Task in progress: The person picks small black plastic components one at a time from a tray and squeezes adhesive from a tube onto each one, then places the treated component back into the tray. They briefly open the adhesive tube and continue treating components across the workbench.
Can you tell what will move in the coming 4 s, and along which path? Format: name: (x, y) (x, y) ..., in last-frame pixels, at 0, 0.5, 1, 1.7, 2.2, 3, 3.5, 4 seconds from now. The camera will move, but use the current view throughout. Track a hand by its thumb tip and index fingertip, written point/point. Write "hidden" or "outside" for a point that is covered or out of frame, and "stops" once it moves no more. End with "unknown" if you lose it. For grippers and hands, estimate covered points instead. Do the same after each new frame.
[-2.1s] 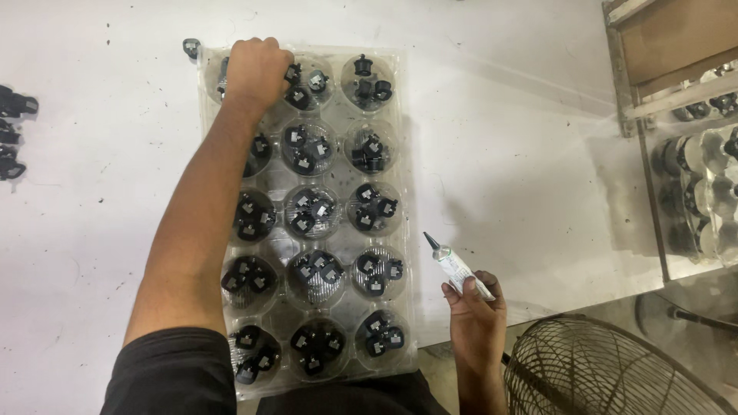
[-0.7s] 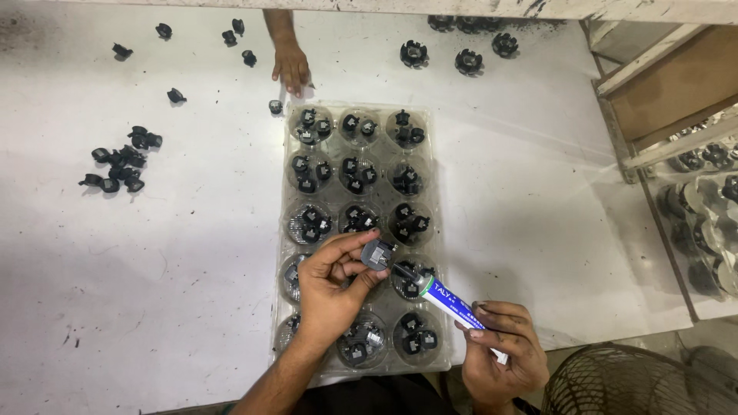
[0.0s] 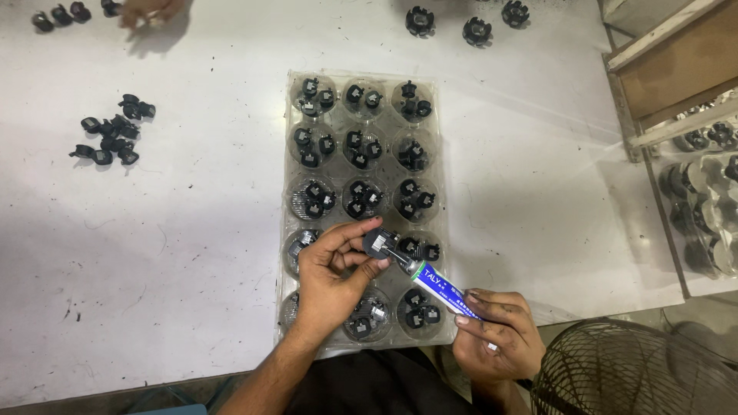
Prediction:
blue and white adhesive tube: (443, 289) (442, 292) (454, 297) (455, 303) (506, 280) (489, 254) (423, 273) (396, 274)
small black plastic component: (377, 242) (375, 241) (396, 265) (392, 270) (347, 131) (362, 113) stops
left hand: (383, 260)/(379, 221) (381, 258)/(376, 221) (394, 277)/(397, 246) (378, 277)/(400, 256) (357, 138)/(342, 125) (421, 173)/(407, 151) (405, 258)/(373, 230) (377, 251)/(332, 237)
right hand: (462, 302)/(463, 315) (463, 302)/(463, 316) (469, 303)/(474, 322) (474, 312)/(480, 329) (513, 295)/(530, 302) (499, 266)/(510, 274) (422, 281)/(442, 302) (395, 285)/(418, 296)

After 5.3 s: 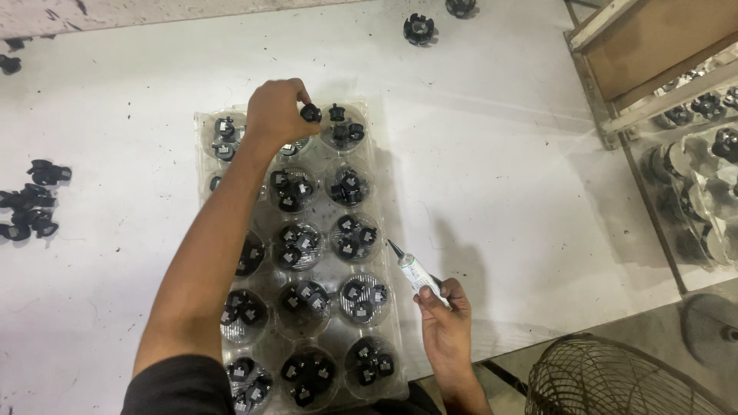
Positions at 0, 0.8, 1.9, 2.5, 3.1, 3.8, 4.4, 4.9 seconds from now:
blue and white adhesive tube: (420, 279) (363, 382) (352, 382) (351, 382) (365, 383) (412, 352) (452, 321) (457, 312)
small black plastic component: (310, 113) (265, 335) (260, 347) (276, 346) (284, 363) (292, 238) (303, 126) (299, 128)
left hand: (314, 132)/(303, 110) (275, 342)/(262, 313) (272, 359)/(257, 325) (281, 359)/(280, 319) (272, 378)/(298, 339) (299, 251)/(285, 226) (308, 137)/(293, 125) (340, 137)/(319, 133)
right hand: (428, 291)/(442, 295) (374, 387)/outside (365, 389)/outside (367, 389)/outside (378, 390)/outside (416, 363)/(435, 393) (459, 335)/(475, 354) (463, 325)/(482, 342)

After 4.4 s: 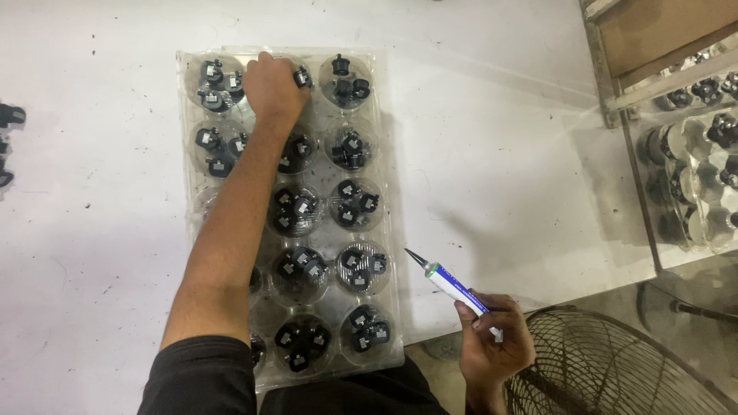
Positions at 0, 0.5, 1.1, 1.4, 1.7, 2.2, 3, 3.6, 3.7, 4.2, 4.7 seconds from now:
blue and white adhesive tube: (455, 289) (460, 281) (446, 279) (367, 285) (313, 310) (304, 334) (303, 346) (309, 325) (311, 325) (318, 332) (318, 338)
small black plastic component: (343, 88) (343, 88) (326, 152) (267, 270) (187, 330) (157, 364) (189, 352) (199, 323) (199, 322) (226, 333) (223, 342)
left hand: (306, 90)/(289, 75) (341, 93)/(318, 86) (324, 162)/(313, 140) (295, 266)/(268, 239) (240, 303)/(221, 277) (214, 329)/(192, 299) (236, 326)/(217, 295) (245, 304)/(224, 270) (244, 304)/(223, 270) (252, 317)/(252, 281) (243, 330)/(257, 293)
right hand: (461, 303)/(478, 322) (465, 294)/(484, 311) (452, 295)/(474, 307) (376, 298)/(400, 317) (329, 318)/(351, 338) (320, 340)/(340, 366) (318, 347)/(342, 382) (328, 327)/(345, 359) (325, 326)/(344, 359) (330, 336)/(352, 370) (335, 342)/(354, 379)

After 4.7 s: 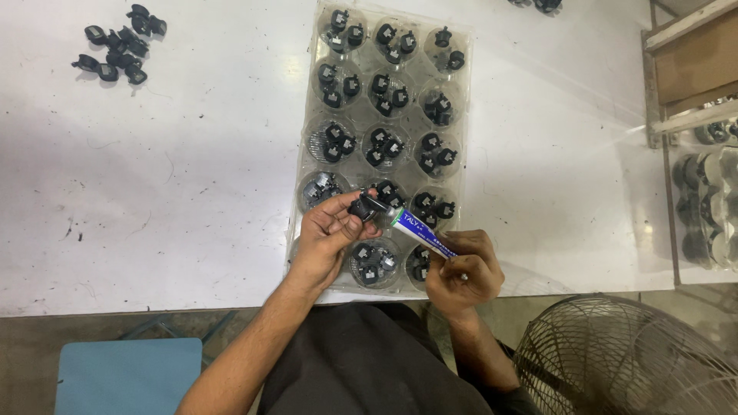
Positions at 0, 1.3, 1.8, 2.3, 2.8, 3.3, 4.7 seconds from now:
blue and white adhesive tube: (422, 233) (520, 220) (520, 220) (518, 220) (463, 228) (412, 239) (406, 241)
small black plastic component: (364, 206) (442, 59) stops
small black plastic component: (443, 37) (443, 37) (440, 39) (441, 33) (390, 166) (330, 192) (331, 194)
left hand: (358, 217)/(368, 195) (440, 74)/(417, 63) (440, 40)/(429, 31) (446, 47)/(442, 30) (397, 185)/(395, 147) (335, 206)/(335, 170) (339, 211)/(337, 173)
right hand: (434, 241)/(452, 266) (522, 228)/(538, 245) (523, 231)/(539, 244) (515, 233)/(533, 245) (467, 235)/(492, 256) (419, 249)/(441, 270) (421, 248)/(437, 278)

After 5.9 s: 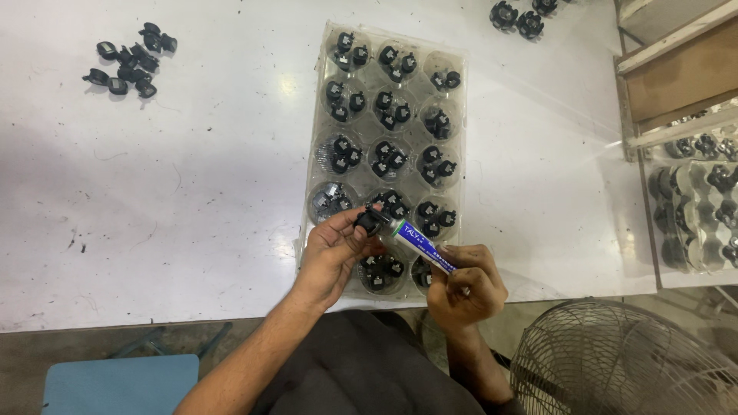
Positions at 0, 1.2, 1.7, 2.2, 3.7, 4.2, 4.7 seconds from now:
blue and white adhesive tube: (423, 248) (508, 259) (515, 260) (524, 258) (428, 260) (383, 264) (373, 263)
small black plastic component: (369, 221) (420, 86) hidden hidden (432, 61) stops
small black plastic component: (453, 78) (453, 78) (453, 78) (453, 78) (351, 218) (318, 215) (313, 221)
left hand: (363, 228)/(376, 210) (417, 99)/(413, 78) unknown
right hand: (437, 256)/(454, 280) (514, 269)/(534, 284) (520, 269)/(540, 282) (527, 267)/(548, 279) (433, 267)/(457, 285) (388, 271)/(412, 287) (386, 269)/(406, 294)

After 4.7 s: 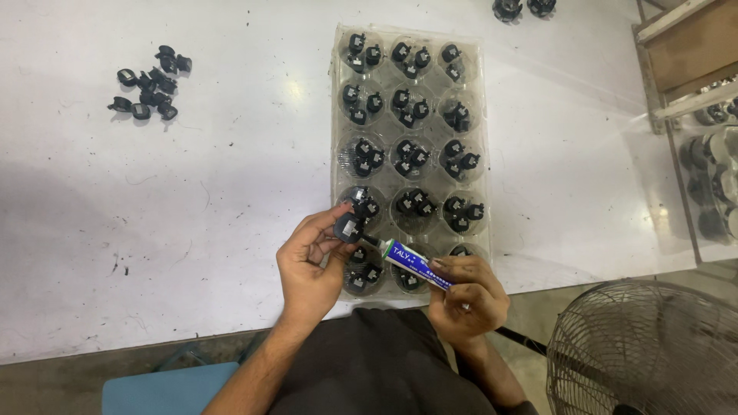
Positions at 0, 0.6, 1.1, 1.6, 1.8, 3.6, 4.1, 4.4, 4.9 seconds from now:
blue and white adhesive tube: (415, 265) (419, 269) (413, 273) (421, 278) (424, 278) (582, 253) (578, 246) (570, 251) (580, 254)
small black plastic component: (348, 227) (349, 227) (357, 236) (363, 250) (363, 251) hidden (462, 67) stops
left hand: (345, 246)/(348, 207) (349, 244)/(348, 206) (359, 246)/(354, 214) (354, 259)/(368, 235) (353, 261)/(369, 237) unknown
right hand: (429, 270)/(453, 294) (434, 275)/(457, 305) (431, 280)/(452, 307) (438, 284)/(461, 318) (442, 286)/(463, 319) (587, 262)/(609, 281) (583, 255)/(604, 272) (576, 261)/(598, 278) (580, 267)/(599, 285)

